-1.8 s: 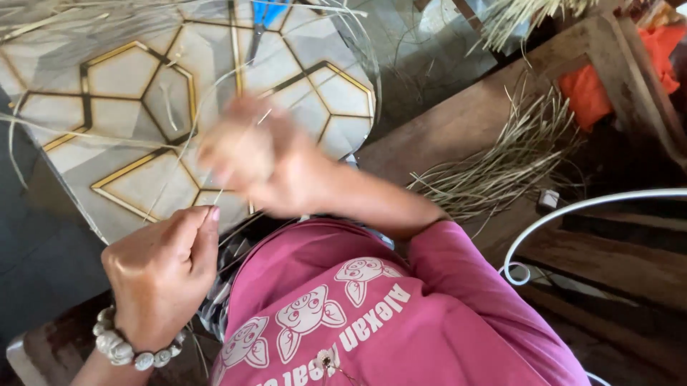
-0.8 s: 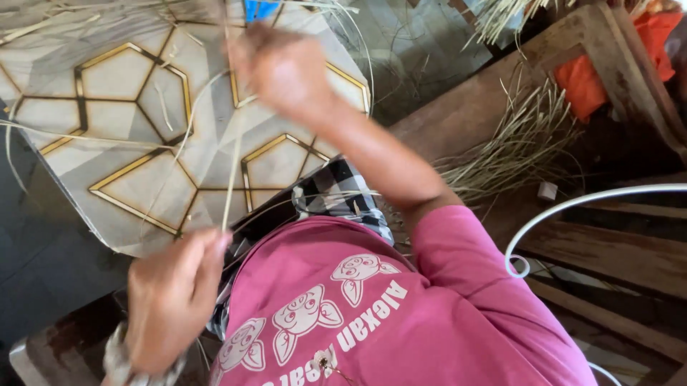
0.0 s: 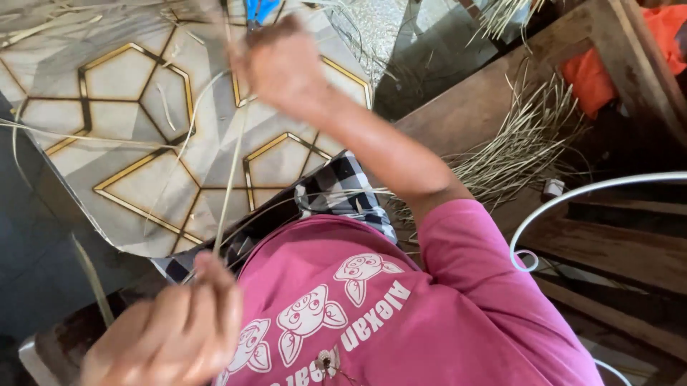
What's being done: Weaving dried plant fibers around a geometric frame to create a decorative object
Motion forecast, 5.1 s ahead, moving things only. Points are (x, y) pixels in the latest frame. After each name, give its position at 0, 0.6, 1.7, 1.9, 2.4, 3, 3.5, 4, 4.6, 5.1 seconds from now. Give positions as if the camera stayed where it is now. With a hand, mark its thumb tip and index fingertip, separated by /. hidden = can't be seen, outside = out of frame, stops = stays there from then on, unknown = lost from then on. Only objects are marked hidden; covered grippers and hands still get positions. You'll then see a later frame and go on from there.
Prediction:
flat wooden scraper stick: (231, 38) (206, 187) (240, 17) (209, 110) (257, 69) (209, 222) (241, 55) (297, 44) (284, 180) (366, 118)
dried fiber strip: (231, 177) (188, 214) (219, 176) (186, 173) (224, 178) (253, 133) (228, 191) (253, 212) (222, 200) (233, 180)
left hand: (208, 262)/(200, 258) (181, 215)/(177, 237) (191, 283)/(211, 280) (171, 232)/(190, 234) (205, 259)/(224, 265) (201, 246)/(205, 248) (213, 286)/(219, 283) (216, 299)/(231, 303) (185, 224)/(191, 234) (124, 261)/(136, 261)
right hand: (233, 47)/(227, 30) (180, 209)/(181, 186) (234, 10)/(259, 35) (232, 112)/(200, 107) (246, 40)/(260, 51) (194, 232)/(193, 214) (231, 70)/(227, 27) (304, 49)/(313, 57) (309, 158)/(280, 153) (343, 150)/(344, 153)

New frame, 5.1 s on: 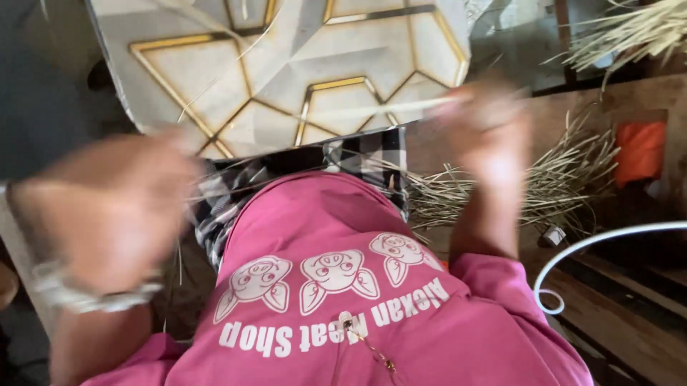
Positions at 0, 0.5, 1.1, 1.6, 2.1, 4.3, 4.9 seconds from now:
flat wooden scraper stick: (488, 107) (522, 114) (504, 128) (509, 81) (318, 127) (578, 53) (363, 131)
dried fiber strip: (322, 116) (289, 159) (290, 176) hidden hidden hidden hidden
dried fiber strip: (236, 59) (236, 59) (236, 59) (274, 22) (281, 107) hidden (307, 124)
left hand: (174, 160)/(185, 163) (83, 231)/(89, 234) (118, 216)/(116, 225) (245, 75)/(225, 71) (279, 84)/(271, 85) (89, 108)/(104, 96) (304, 114)/(304, 103)
right hand: (442, 131)/(443, 134) (499, 107)/(499, 109) (488, 127)/(481, 129) (483, 69)/(471, 71) (306, 133)/(300, 109) (588, 30)/(568, 34) (347, 122)/(344, 125)

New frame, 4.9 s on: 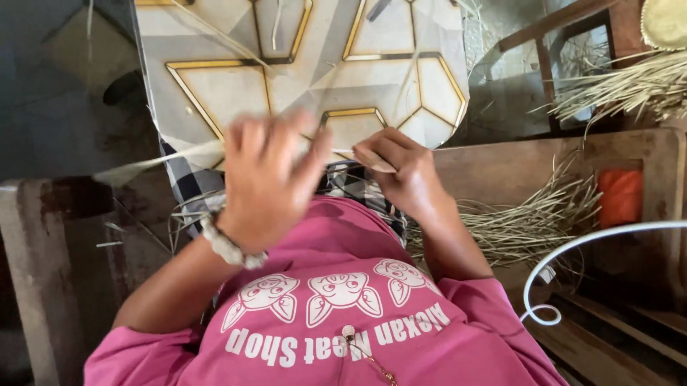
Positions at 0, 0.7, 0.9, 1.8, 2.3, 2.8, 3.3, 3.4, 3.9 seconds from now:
flat wooden scraper stick: (374, 160) (398, 197) (395, 200) (422, 195) (451, 195) (445, 188) (447, 187) (448, 180) (448, 168)
dried fiber strip: (322, 150) (250, 135) (246, 136) (247, 151) (250, 169) (237, 194) (239, 199) (248, 196) hidden
left hand: (326, 140)/(327, 131) outside/(48, 11) (11, 1)/(49, 10) outside/(2, 46) (41, 93)/(32, 114) (36, 170)/(45, 174) (4, 163)/(13, 178) outside/(19, 148) (138, 160)/(123, 137)
right hand: (360, 151)/(356, 154) (379, 214)/(369, 199) (375, 216)/(371, 215) (400, 210)/(395, 205) (425, 211)/(423, 209) (419, 206)/(418, 204) (420, 204)/(421, 198) (420, 197)/(422, 195) (435, 190)/(435, 180)

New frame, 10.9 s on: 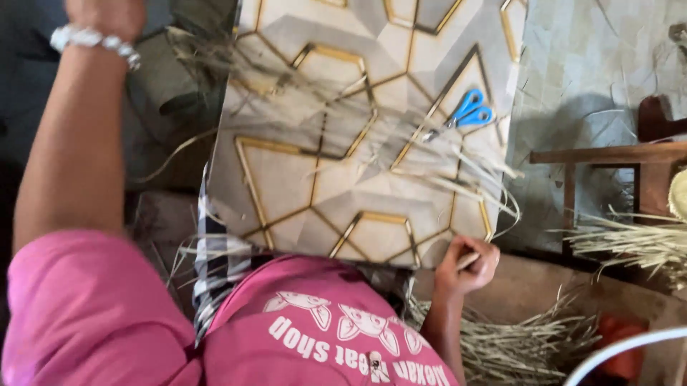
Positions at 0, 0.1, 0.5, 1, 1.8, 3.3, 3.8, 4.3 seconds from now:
flat wooden scraper stick: (467, 259) (464, 257) (467, 253) (470, 255) (463, 263) (448, 237) (549, 142) (507, 174)
bunch of dried fiber strips: (343, 113) (343, 113) (343, 113) (369, 115) (355, 136) stops
right hand: (463, 233)/(465, 240) (466, 236)/(461, 239) (466, 234)/(462, 237) (468, 238)/(469, 240) (463, 249)/(453, 251) (466, 251)/(453, 226) (536, 149)/(534, 152) unknown

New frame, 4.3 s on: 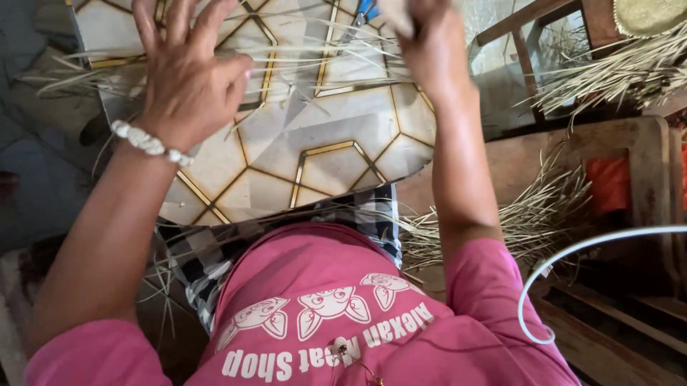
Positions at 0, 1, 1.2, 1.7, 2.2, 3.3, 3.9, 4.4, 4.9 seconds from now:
flat wooden scraper stick: (435, 45) (362, 164) (433, 142) (419, 160) (402, 194) (515, 164) (353, 237) (436, 196) (530, 176)
long dried fiber strip: hidden (290, 153) (313, 160) (302, 164) (324, 207) (387, 84) (251, 212) (202, 184) (219, 167)
left hand: (251, 67)/(243, 69) (213, 163)/(215, 155) (210, 177)/(214, 168) (219, 182)/(221, 173) (270, 191)/(275, 188) (13, 68)/(18, 56) (207, 184)/(230, 175) outside outside

